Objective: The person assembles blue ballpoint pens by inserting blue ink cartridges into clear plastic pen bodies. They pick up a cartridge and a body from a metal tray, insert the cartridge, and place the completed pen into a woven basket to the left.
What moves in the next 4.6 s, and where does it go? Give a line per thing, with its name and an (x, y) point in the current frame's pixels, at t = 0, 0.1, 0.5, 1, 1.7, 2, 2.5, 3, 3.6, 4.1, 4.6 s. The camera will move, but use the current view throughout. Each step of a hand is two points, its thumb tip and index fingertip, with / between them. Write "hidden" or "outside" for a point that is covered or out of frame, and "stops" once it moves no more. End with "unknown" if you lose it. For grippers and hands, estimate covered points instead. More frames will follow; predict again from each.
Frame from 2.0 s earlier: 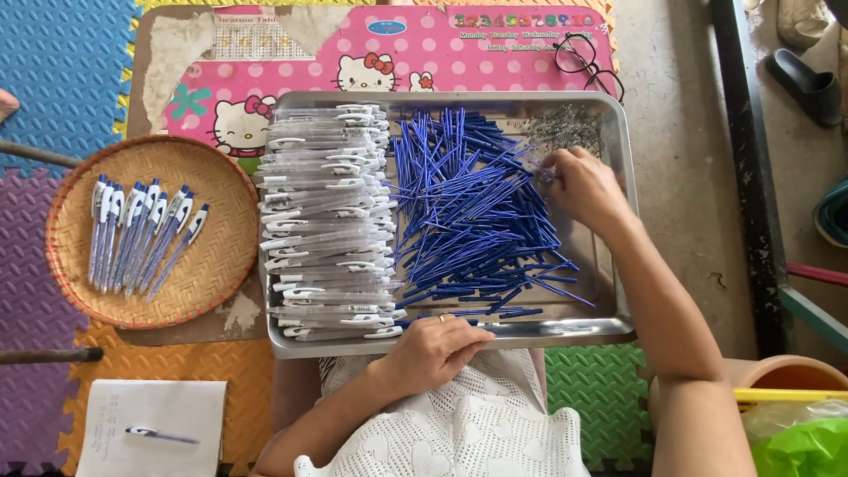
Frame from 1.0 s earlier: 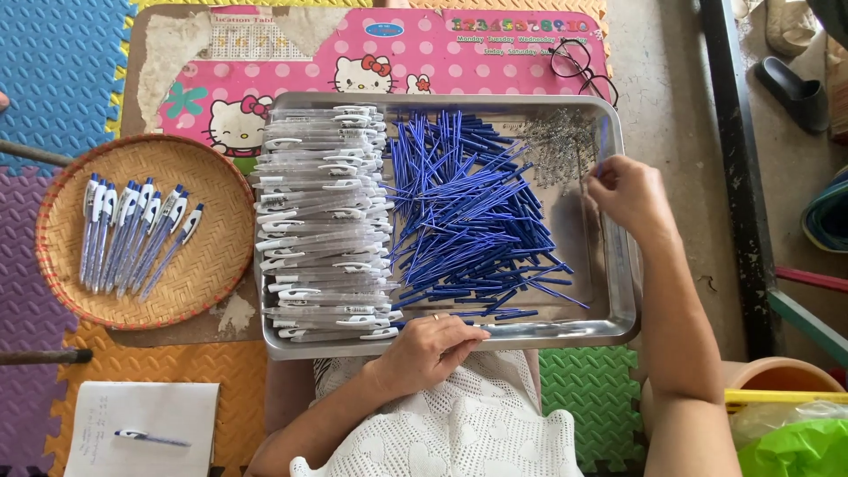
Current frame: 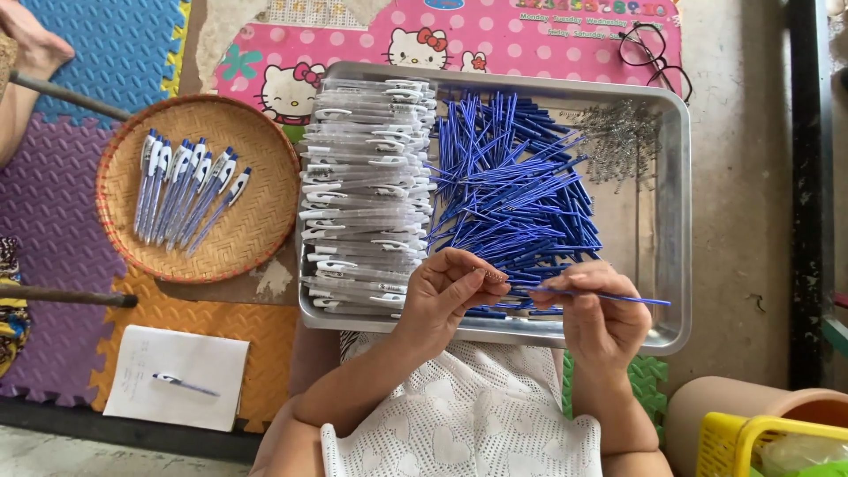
clear pen body with white clip: hidden hidden hidden hidden hidden hidden (354, 217) (408, 248) (468, 292) (476, 326) (484, 317)
thin blue ink cartridge: (600, 295) (590, 294) (579, 293) (575, 290) (540, 278) (555, 267) (558, 271) (541, 295) (532, 288) hidden hidden
left hand: (481, 276)/(485, 268) (480, 277)/(485, 269) (482, 277)/(485, 269) (481, 275)/(485, 267) (502, 298)/(503, 282) (399, 237)/(405, 220) (362, 218)/(366, 206) (395, 249)/(393, 233) (424, 303)/(435, 274) (478, 345)/(487, 336) (483, 338)/(491, 331)
right hand: (589, 296)/(573, 283) (575, 294)/(576, 282) (571, 296)/(574, 288) (575, 293)/(575, 286) (567, 278)/(536, 269) (578, 272)/(559, 259) (579, 276)/(558, 261) (564, 305)/(537, 290) (563, 292)/(541, 280) (603, 313)/(582, 287) (606, 294)/(604, 279)

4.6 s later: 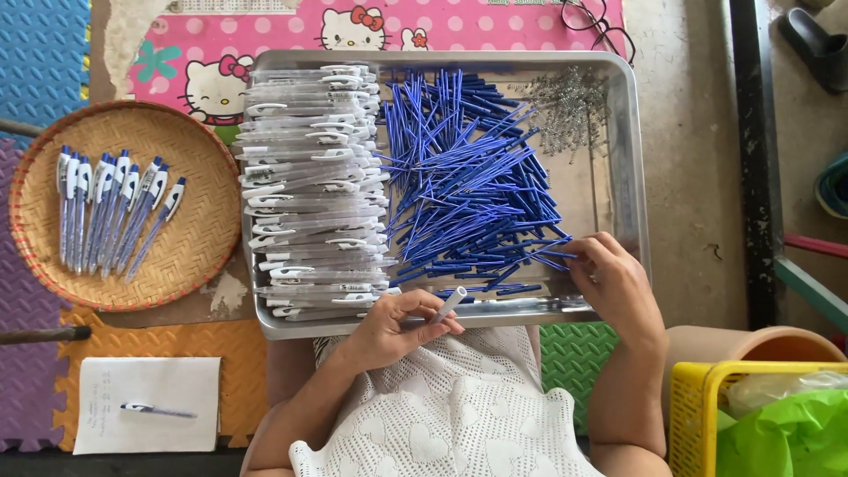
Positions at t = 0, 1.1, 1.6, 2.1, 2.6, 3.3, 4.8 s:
clear pen body with white clip: (448, 306) (443, 274) (458, 275) (496, 298) (495, 295) (483, 296) (478, 288)
dark blue pen plunger: (559, 256) (542, 260) (495, 294) (562, 261) (535, 255) hidden hidden
left hand: (449, 328)/(457, 319) (455, 305)/(462, 286) (468, 306)/(473, 287) (478, 329)/(488, 306) (476, 339)/(490, 313) (474, 342)/(485, 321) (474, 300)/(481, 284)
right hand: (568, 265)/(565, 251) (537, 276)/(536, 242) (503, 302)/(496, 291) (579, 258)/(560, 253) (536, 262)/(513, 244) (525, 275)/(505, 253) (479, 305)/(470, 269)

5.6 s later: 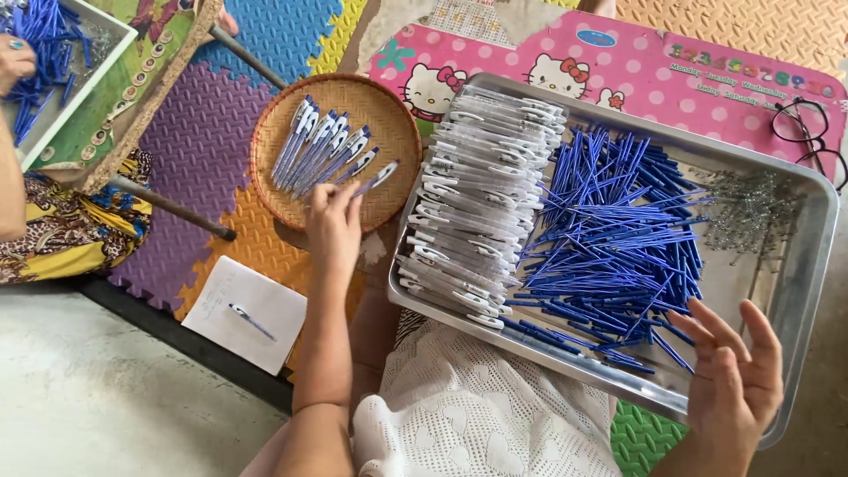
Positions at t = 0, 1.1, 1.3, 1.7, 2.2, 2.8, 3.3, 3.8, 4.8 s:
clear pen body with white clip: (367, 187) (350, 176) stops
thin blue ink cartridge: hidden hidden (675, 293) (772, 249) (792, 311) (744, 363) (700, 355) (660, 350) (634, 332)
left hand: (359, 200)/(355, 183) (523, 306)/(543, 295) (586, 386)/(612, 381) (588, 380)/(602, 376) (606, 349)/(625, 333) (593, 319)/(597, 313) (593, 328)/(597, 319) (597, 336)/(600, 327) (553, 299)/(571, 287)
right hand: (723, 350)/(745, 302) (635, 311)/(663, 279) (649, 321)/(671, 282) (746, 262)/(761, 267) (726, 316)/(730, 305) (753, 366)/(696, 344) (696, 360)/(727, 337) (705, 368)/(679, 353) (652, 339)/(643, 324)

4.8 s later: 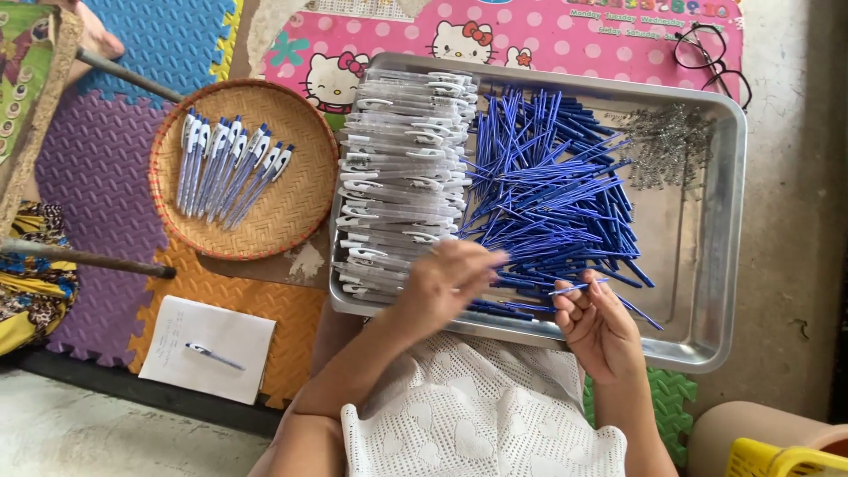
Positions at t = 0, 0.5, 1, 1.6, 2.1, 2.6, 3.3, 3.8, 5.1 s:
clear pen body with white clip: hidden (406, 210) (448, 254) (512, 304) (529, 328) (518, 303) (525, 289) (544, 296) (555, 321)
thin blue ink cartridge: (579, 286) (582, 284) (589, 302) (598, 297) hidden hidden hidden hidden hidden
dark blue pen plunger: hidden hidden hidden hidden hidden (616, 280) (563, 311) (612, 292) (616, 285)
left hand: (491, 274)/(504, 259) (405, 213)/(408, 203) (419, 243)/(418, 232) (481, 321)/(482, 300) (508, 343)/(523, 330) (506, 326)/(520, 317) (519, 321)/(533, 305) (515, 321)/(536, 309) (514, 345)/(540, 339)
right hand: (596, 289)/(585, 277) (602, 289)/(591, 275) (615, 314)/(612, 308) (616, 301)/(608, 292) (663, 313)/(660, 285) (631, 294)/(628, 276) (569, 321)/(554, 304) (641, 298)/(623, 293) (615, 288)/(585, 275)

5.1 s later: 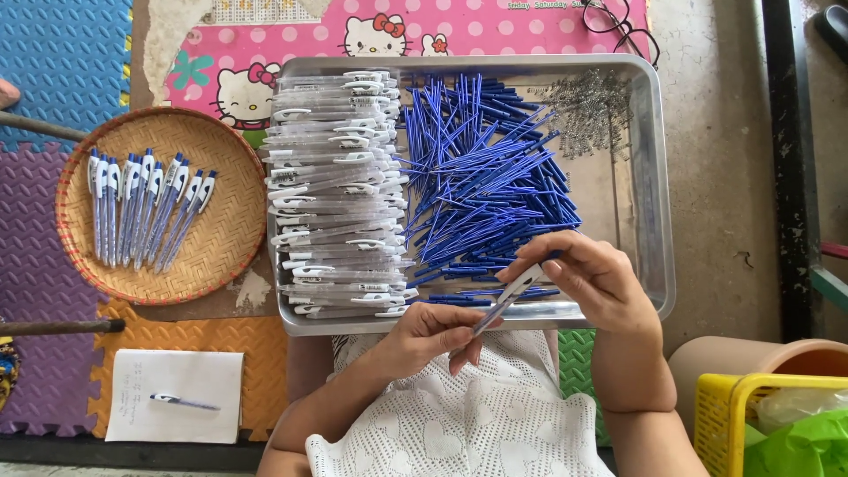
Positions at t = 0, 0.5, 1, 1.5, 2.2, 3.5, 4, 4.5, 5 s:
clear pen body with white clip: (502, 303) (506, 297) (503, 305) (498, 326) (503, 323) (493, 282) (495, 285) (254, 246) (85, 219)
left hand: (470, 334)/(495, 322) (476, 334)/(498, 316) (472, 340)/(498, 325) (466, 361)/(498, 343) (466, 355)/(499, 338) (461, 307)/(467, 279) (463, 305)/(470, 282) (351, 261)/(358, 255) (142, 223)/(124, 207)
right hand: (548, 261)/(519, 253) (561, 248)/(547, 239) (557, 254)/(543, 247) (556, 287)/(536, 267) (569, 269)/(550, 257) (544, 276)/(475, 274) (538, 277)/(488, 276) (506, 280)/(497, 220) (545, 256)/(533, 218)

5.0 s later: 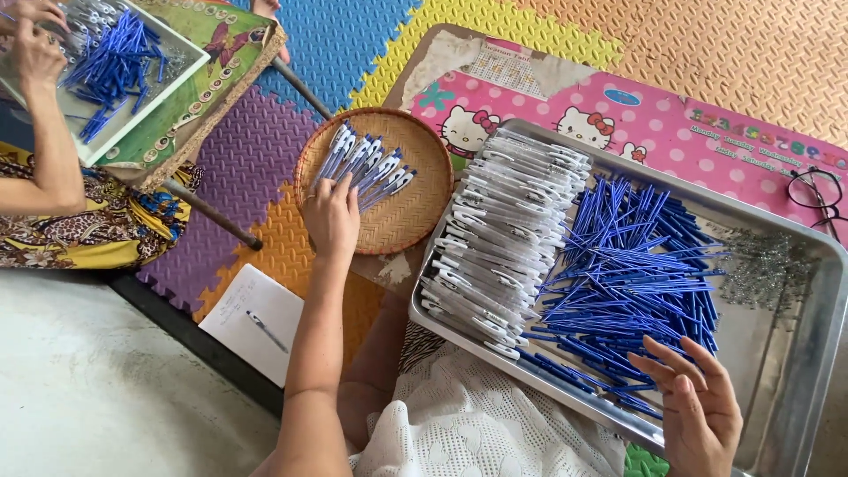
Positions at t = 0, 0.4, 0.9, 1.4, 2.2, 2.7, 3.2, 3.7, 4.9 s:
clear pen body with white clip: (327, 170) (333, 159) (340, 155) (356, 148) (348, 165) stops
thin blue ink cartridge: hidden hidden hidden hidden hidden (620, 218) (771, 296) (810, 358) (697, 330)
small metal spring: hidden hidden hidden hidden hidden hidden (775, 235) (671, 299) (657, 327)
left hand: (352, 188)/(348, 173) (355, 189)/(353, 176) (356, 189)/(354, 176) (372, 169)/(370, 156) (753, 252)/(760, 256) (766, 262)/(767, 268) (763, 239)/(775, 240) (656, 296)/(668, 294) (665, 340)/(679, 328)
right hand: (685, 380)/(683, 340) (667, 381)/(663, 348) (671, 380)/(656, 357) (642, 268)/(644, 249) (597, 232)/(600, 220) (611, 224)/(620, 209) (811, 306)/(818, 287) outside (753, 343)/(729, 327)

